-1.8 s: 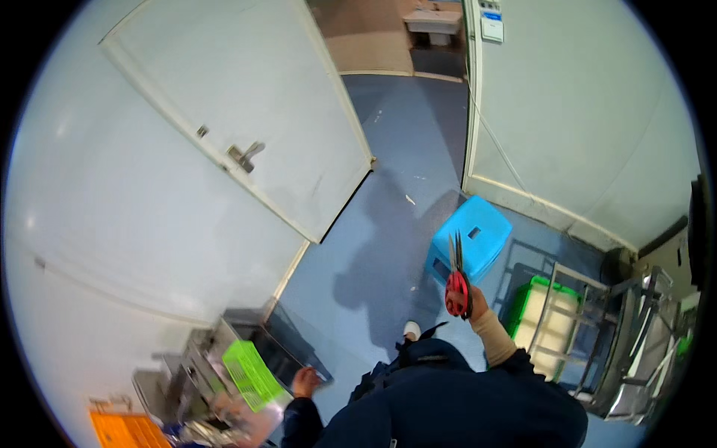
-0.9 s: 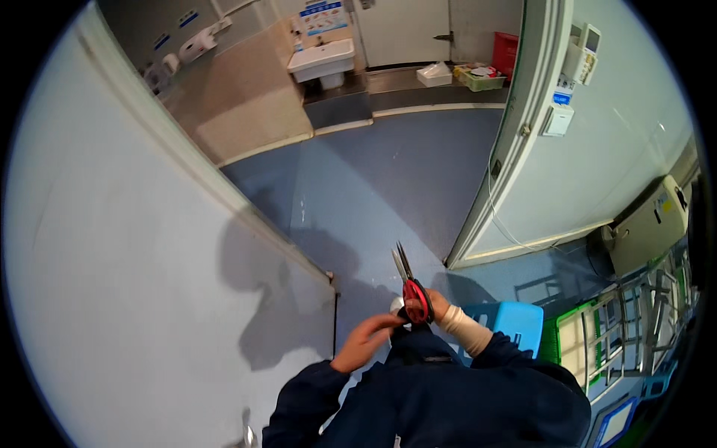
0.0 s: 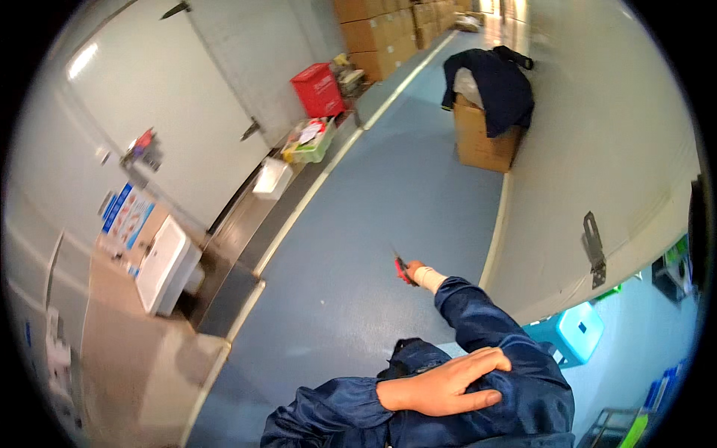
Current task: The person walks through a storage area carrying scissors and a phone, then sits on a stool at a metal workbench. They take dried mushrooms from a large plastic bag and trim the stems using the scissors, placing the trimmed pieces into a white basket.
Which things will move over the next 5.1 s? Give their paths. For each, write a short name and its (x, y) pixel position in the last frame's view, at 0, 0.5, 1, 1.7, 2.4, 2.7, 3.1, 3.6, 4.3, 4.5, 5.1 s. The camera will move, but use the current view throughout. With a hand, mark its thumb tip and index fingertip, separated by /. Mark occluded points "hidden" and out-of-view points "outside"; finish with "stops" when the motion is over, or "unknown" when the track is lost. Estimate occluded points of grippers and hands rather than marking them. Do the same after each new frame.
red-handled scissors: (401, 269) (413, 195) (370, 121) (373, 68) (405, 34) (419, 27) (420, 27) (448, 20) (455, 17) stops
black scissors: (404, 267) (415, 192) (373, 118) (381, 65) (427, 41) (438, 36) (453, 34) (471, 27) (478, 21) (483, 22) (479, 17)
left hand: (497, 396)/(506, 374) (393, 173)/(410, 163) (343, 104)/(348, 105) (374, 65)/(379, 67) (405, 32)/(411, 35) (418, 25)/(424, 29) (419, 25)/(422, 28) (448, 18)/(451, 21) (454, 16)/(456, 18) (463, 16)/(465, 17) (458, 17)/(458, 18)
right hand: (396, 274)/(405, 279) (406, 196)/(415, 204) (368, 121)/(368, 123) (381, 65)/(380, 68) (427, 41)/(423, 44) (437, 35)/(434, 38) (452, 33)/(451, 36) (472, 26)/(468, 28) (478, 21)/(476, 22) (482, 22)/(481, 23) (478, 17)/(478, 18)

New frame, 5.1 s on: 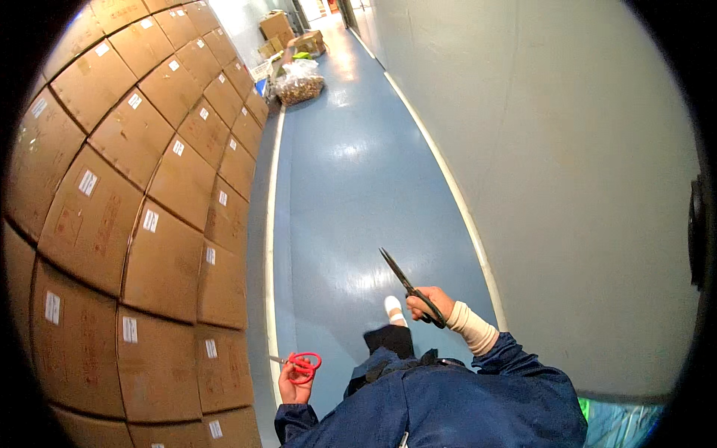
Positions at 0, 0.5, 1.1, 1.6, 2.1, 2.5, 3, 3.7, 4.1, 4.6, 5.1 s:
red-handled scissors: (298, 365) (329, 160) (317, 115) (313, 98) (312, 106) (311, 76) (316, 60) (302, 43) (300, 43) (289, 51) (276, 63)
black scissors: (413, 292) (429, 165) (372, 77) (380, 53) (357, 39) (353, 33) (345, 28) (315, 32) (301, 39) (291, 48) (277, 62)
left hand: (293, 365)/(294, 353) (329, 156)/(330, 152) (303, 209)/(301, 214) (313, 96)/(312, 99) (314, 107)/(317, 108) (309, 76)/(311, 76) (315, 60)/(315, 63) (300, 41)/(301, 43) (298, 42)/(299, 43) (289, 50)/(290, 51) (275, 63)/(276, 64)
right hand: (409, 301)/(411, 308) (425, 164)/(426, 176) (369, 77)/(371, 84) (378, 52)/(378, 57) (355, 40)/(358, 42) (351, 33)/(353, 35) (343, 29)/(345, 30) (314, 32)/(315, 33) (302, 38)/(302, 40) (290, 46)/(290, 47) (298, 54)/(299, 55)

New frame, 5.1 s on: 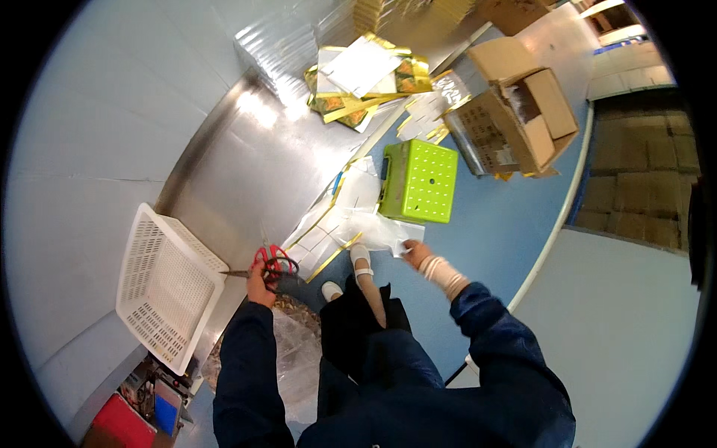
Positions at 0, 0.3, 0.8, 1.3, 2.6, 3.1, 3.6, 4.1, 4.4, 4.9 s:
red-handled scissors: (269, 254) (245, 212) (235, 208) stops
black scissors: (269, 272) (244, 232) (228, 230) (238, 264) (307, 298) (277, 319) (292, 320) (299, 365) (326, 366) (316, 332)
green plastic stool: (419, 181) (419, 181) (418, 181) (481, 202) (449, 285) (428, 321) (431, 321) (449, 235) (463, 255) (415, 348)
left hand: (260, 260)/(263, 258) (237, 222)/(239, 216) (221, 219)/(216, 211) (232, 251)/(228, 244) (304, 283)/(311, 279) (272, 305)/(279, 301) (287, 305)/(296, 300) (292, 355)/(299, 349) (315, 358)/(321, 354) (314, 317)/(317, 317)
right hand: (399, 256)/(403, 245) (415, 204)/(422, 193) (421, 194)/(426, 189) (476, 237)/(485, 237) (433, 309)/(440, 309) (420, 334)/(426, 333) (426, 335)/(431, 333) (461, 242)/(469, 245) (466, 268)/(470, 268) (404, 368)/(408, 363)

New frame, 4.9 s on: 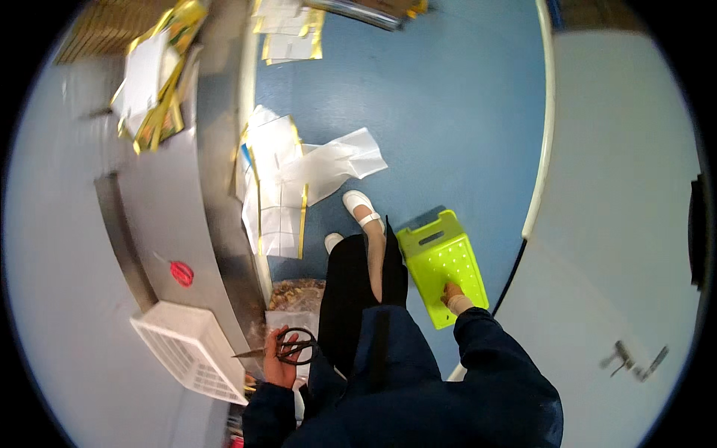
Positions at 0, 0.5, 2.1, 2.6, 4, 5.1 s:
black scissors: (282, 348) (287, 294) (530, 382) (559, 350) (640, 288) (662, 244)
green plastic stool: (444, 270) (402, 303) hidden hidden hidden hidden
white door with metal lever handle: (583, 386) (583, 386) (612, 390) (608, 384) (622, 363) hidden
left hand: (271, 338)/(278, 332) (283, 278)/(287, 272) (616, 336)/(615, 335) (624, 330)/(625, 326) (645, 290)/(642, 287) (664, 244)/(661, 244)
right hand: (442, 298)/(446, 288) (374, 322)/(377, 316) (532, 380)/(528, 380) (558, 351)/(555, 350) (640, 290)/(639, 289) (657, 257)/(656, 255)

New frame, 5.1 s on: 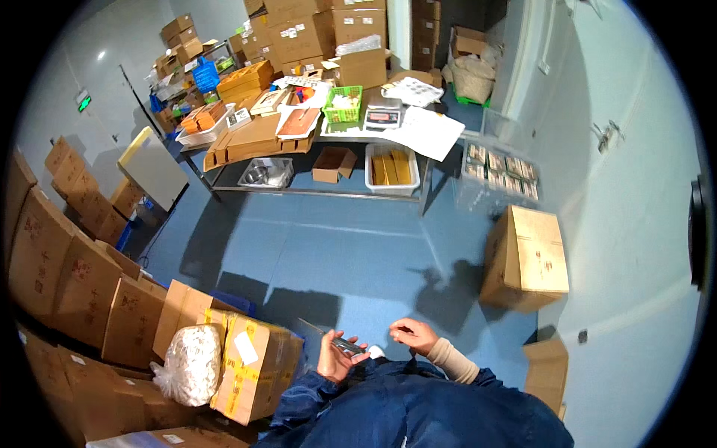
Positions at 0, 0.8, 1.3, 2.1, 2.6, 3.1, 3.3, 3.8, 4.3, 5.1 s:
black scissors: (338, 343) (314, 247) (309, 236) (301, 220) (290, 228) (292, 228) (293, 227) (293, 226) (289, 235) (346, 275)
small open cardboard box: (334, 165) (334, 165) (334, 165) (328, 156) (331, 168) (332, 166) (331, 168) (331, 178) (324, 171) (263, 233)
left hand: (334, 332)/(347, 334) (301, 241)/(316, 244) (302, 233)/(313, 237) (298, 217)/(302, 220) (289, 227)/(288, 231) (291, 228)/(290, 230) (291, 227)/(290, 230) (292, 226)/(291, 228) (287, 235)/(288, 234) (338, 277)/(341, 280)
right hand: (396, 334)/(393, 330) (350, 192)/(350, 193) (333, 207)/(334, 205) (334, 174)/(333, 172) (340, 177)/(343, 172) (335, 181)/(341, 175) (338, 179)/(343, 174) (336, 192)/(339, 188) (333, 189)/(334, 188) (293, 219)/(290, 223)

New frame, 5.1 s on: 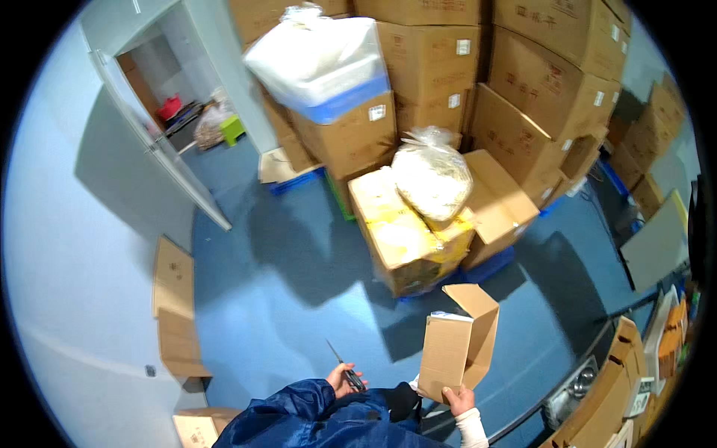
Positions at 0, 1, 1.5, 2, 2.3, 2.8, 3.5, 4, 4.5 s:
black scissors: (347, 373) (178, 254) (170, 179) (162, 144) (158, 137) (149, 153) hidden hidden (207, 105)
white door with metal lever handle: (155, 143) (155, 143) (155, 143) (155, 143) (133, 126) (134, 145) (167, 136) hidden hidden
small open cardboard box: (459, 345) (205, 176) (193, 133) (190, 120) (192, 112) (202, 107) (237, 88) (247, 76) (249, 74)
left hand: (350, 366)/(353, 366) (179, 252)/(182, 248) (170, 176)/(174, 180) (163, 144)/(164, 145) (159, 137)/(158, 137) (163, 150)/(164, 153) (182, 130)/(183, 132) (199, 116)/(199, 118) (209, 104)/(209, 105)
right hand: (444, 389)/(447, 383) (218, 227)/(227, 230) (207, 164)/(210, 168) (201, 139)/(203, 141) (201, 126)/(203, 128) (204, 121)/(206, 122) (242, 92)/(244, 94) (254, 87)/(257, 89) (257, 84)/(260, 86)

